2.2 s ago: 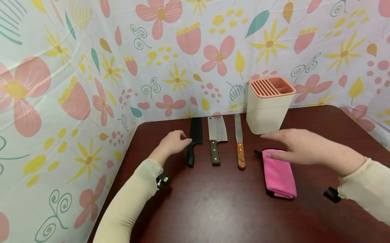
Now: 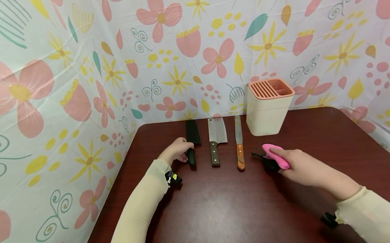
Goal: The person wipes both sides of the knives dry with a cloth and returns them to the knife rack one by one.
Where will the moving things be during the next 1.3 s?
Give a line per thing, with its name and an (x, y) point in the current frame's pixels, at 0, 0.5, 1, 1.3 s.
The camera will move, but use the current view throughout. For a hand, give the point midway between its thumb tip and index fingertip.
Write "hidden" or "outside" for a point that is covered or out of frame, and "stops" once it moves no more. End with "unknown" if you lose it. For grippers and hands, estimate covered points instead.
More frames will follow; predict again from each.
black cleaver knife: (193, 139) (191, 140) (197, 133) (202, 123)
pink cloth with black trim: (275, 157) (282, 131) (266, 89) (244, 71)
left hand: (197, 147) (196, 143) (199, 136) (206, 127)
right hand: (281, 160) (288, 131) (275, 88) (251, 71)

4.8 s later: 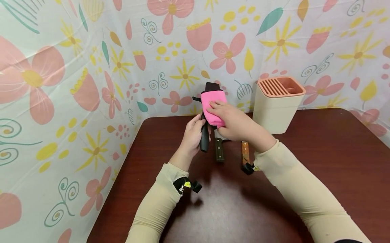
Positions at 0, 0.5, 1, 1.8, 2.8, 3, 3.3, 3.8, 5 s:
black cleaver knife: (207, 118) (209, 119) (210, 118) (210, 117) (214, 115) (213, 115) (213, 114) (212, 115) (208, 119)
pink cloth with black trim: (214, 107) (219, 113) (218, 118) (218, 120) (238, 77) (228, 70) (218, 80) (217, 86) (212, 102)
right hand: (220, 117) (226, 122) (225, 129) (229, 126) (247, 79) (237, 74) (223, 84) (219, 93) (215, 110)

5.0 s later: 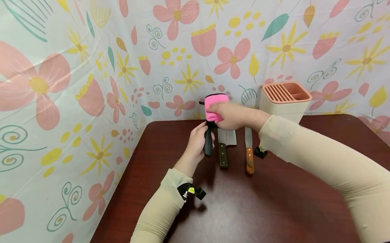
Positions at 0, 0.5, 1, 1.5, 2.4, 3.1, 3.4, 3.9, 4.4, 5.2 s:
pink cloth with black trim: (216, 107) (215, 112) (214, 115) (219, 124) (230, 89) (223, 99) (223, 106) (222, 115) (221, 120) (213, 132)
right hand: (219, 115) (219, 120) (220, 125) (226, 135) (238, 88) (225, 109) (227, 115) (229, 124) (228, 129) (223, 146)

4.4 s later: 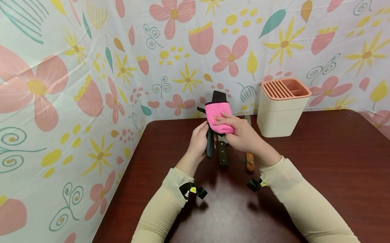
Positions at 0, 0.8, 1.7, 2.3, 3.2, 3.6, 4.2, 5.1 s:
black cleaver knife: (213, 124) (212, 119) (210, 120) (211, 123) (215, 120) (213, 115) (210, 115) (209, 116)
pink cloth with black trim: (219, 118) (212, 131) (214, 143) (231, 112) (215, 128) (210, 134) (206, 138) (207, 141)
left hand: (217, 121) (215, 122) (210, 122) (214, 121) (218, 124) (212, 123) (207, 124) (208, 127)
right hand: (227, 127) (221, 144) (226, 154) (239, 118) (221, 138) (216, 145) (212, 148) (216, 150)

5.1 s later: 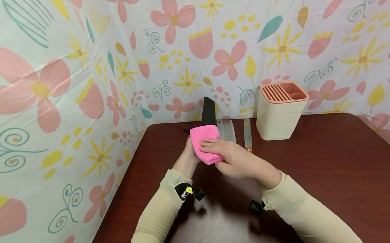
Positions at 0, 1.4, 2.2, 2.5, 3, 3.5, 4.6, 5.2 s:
pink cloth with black trim: (207, 143) (237, 105) (212, 78) (212, 84) (215, 88) (210, 96) (203, 114) (209, 119)
left hand: (208, 129) (217, 128) (219, 128) stops
right hand: (215, 152) (246, 105) (220, 79) (217, 92) (218, 99) (219, 106) (215, 122) (224, 123)

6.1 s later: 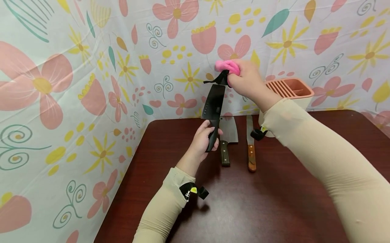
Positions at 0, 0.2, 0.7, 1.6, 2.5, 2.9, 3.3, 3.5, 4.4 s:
pink cloth with black trim: (227, 70) (223, 79) (219, 87) (207, 107) (212, 112) (220, 93) (225, 70) (226, 69) (220, 86)
right hand: (235, 74) (234, 84) (225, 98) (220, 114) (228, 110) (234, 89) (242, 68) (240, 70) (229, 95)

